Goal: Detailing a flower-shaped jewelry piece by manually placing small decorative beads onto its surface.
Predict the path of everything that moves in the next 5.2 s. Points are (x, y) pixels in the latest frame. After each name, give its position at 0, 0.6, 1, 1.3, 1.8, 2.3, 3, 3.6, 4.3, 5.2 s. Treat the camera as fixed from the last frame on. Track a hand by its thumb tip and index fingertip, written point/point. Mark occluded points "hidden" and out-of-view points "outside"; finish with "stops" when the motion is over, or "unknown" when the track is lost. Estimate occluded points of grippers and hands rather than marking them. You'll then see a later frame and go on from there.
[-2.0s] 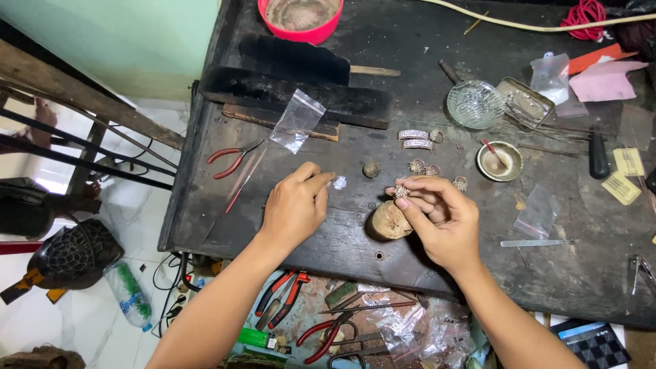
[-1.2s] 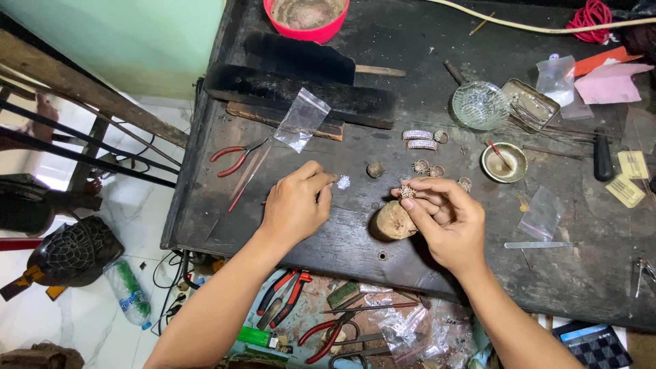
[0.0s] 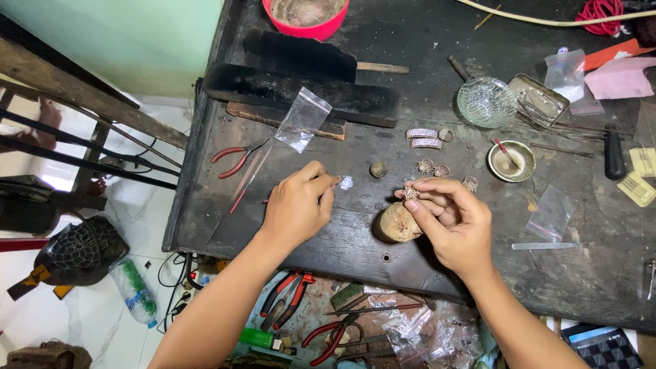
left hand: (327, 188)/(336, 185) (325, 185)/(335, 181) (324, 185)/(334, 181) (324, 186)/(334, 182) (325, 186)/(335, 183) (388, 190)/(409, 182) (383, 206)/(402, 201) (386, 206)/(404, 205) stops
right hand: (412, 203)/(418, 188) (413, 204)/(419, 188) (413, 203)/(420, 188) (412, 203)/(419, 187) (410, 203)/(418, 186) (410, 205)/(418, 191) (410, 207)/(418, 197) stops

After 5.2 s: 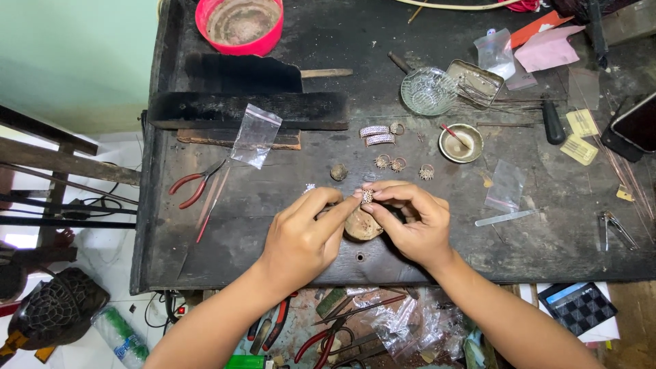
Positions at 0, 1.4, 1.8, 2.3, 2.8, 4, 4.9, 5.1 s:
left hand: (338, 208)/(357, 206) (339, 211)/(359, 201) (346, 203)/(361, 190) (349, 206)/(364, 193) (351, 211)/(367, 202) (346, 215)/(360, 216) (348, 209)/(362, 204) (348, 208)/(363, 202)
right hand: (365, 202)/(374, 197) (367, 201)/(377, 195) (369, 200)/(380, 194) (373, 202)/(383, 196) (375, 206)/(386, 203) (370, 201)/(377, 217) (368, 204)/(378, 209) (368, 205)/(380, 209)

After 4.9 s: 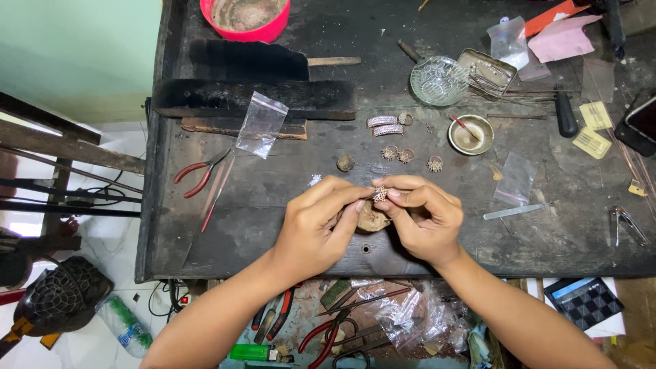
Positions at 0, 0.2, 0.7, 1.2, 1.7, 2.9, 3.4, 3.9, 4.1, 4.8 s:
left hand: (357, 199)/(371, 194) (357, 198)/(372, 192) (353, 197)/(371, 200) (360, 201)/(373, 196) (359, 199)/(370, 198) (354, 195)/(365, 199) (350, 194)/(360, 203) (349, 193)/(359, 199) (348, 193)/(359, 198) (356, 193)/(366, 185)

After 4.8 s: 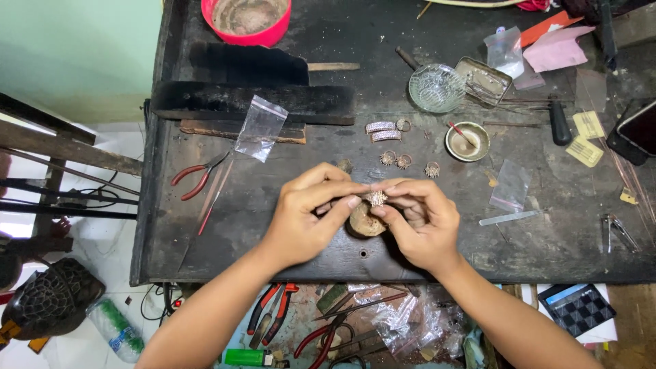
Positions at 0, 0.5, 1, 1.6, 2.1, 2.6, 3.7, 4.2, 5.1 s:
flower-shaped jewelry piece: (377, 199) (384, 219) (386, 222) (389, 220) (385, 222) (386, 223) (382, 183) stops
left hand: (356, 196)/(366, 188) (376, 225)/(377, 211) (377, 228)/(377, 216) (365, 219)/(377, 222) (366, 221)/(373, 226) (363, 223)/(373, 228) (300, 186)/(312, 176) (317, 182)/(336, 175) (291, 195)/(299, 189)
right hand: (379, 203)/(390, 194) (385, 226)/(390, 207) (387, 229)/(389, 209) (389, 228)/(403, 217) (383, 227)/(394, 223) (383, 226)/(394, 224) (386, 191)/(395, 182) stops

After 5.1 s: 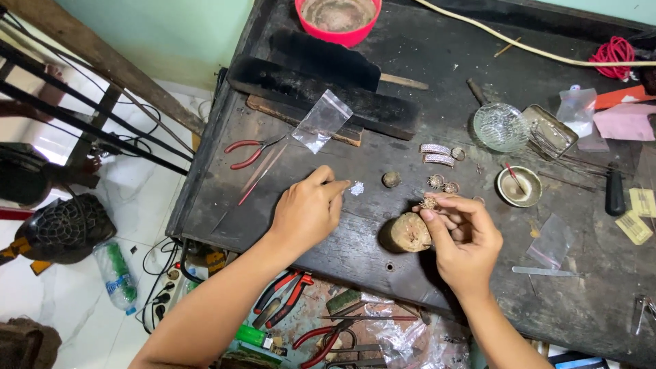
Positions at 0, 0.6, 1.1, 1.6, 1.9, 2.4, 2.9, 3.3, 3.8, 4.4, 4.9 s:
left hand: (336, 191)/(344, 187) (334, 192)/(344, 190) (332, 190)/(341, 188) (332, 188)/(340, 185) (332, 186)/(341, 185) (332, 187)/(340, 184) (332, 186)/(341, 185) (332, 187)/(342, 186) (356, 189)/(369, 181) (401, 217)/(424, 206) (400, 219)/(424, 210)
right hand: (430, 212)/(442, 203) (431, 212)/(445, 204) (431, 212)/(444, 203) (430, 212)/(443, 203) (431, 212)/(444, 203) (431, 212)/(444, 203) (430, 213)/(445, 200) (429, 211)/(441, 202) (427, 213)/(439, 205) (426, 220)/(446, 228) (431, 217)/(440, 235)

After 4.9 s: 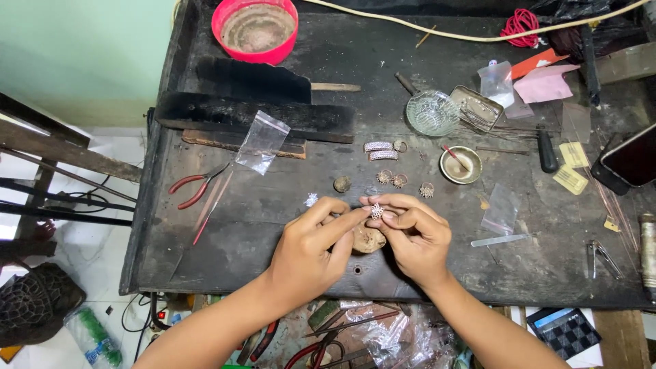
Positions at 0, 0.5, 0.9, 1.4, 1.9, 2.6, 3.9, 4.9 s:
right hand: (378, 216)/(390, 231) (376, 213)/(385, 223) (374, 213)/(383, 223) (375, 212)/(383, 223) (372, 213)/(381, 221) (371, 214)/(381, 221) (373, 212)/(381, 225) (373, 211)/(379, 216)

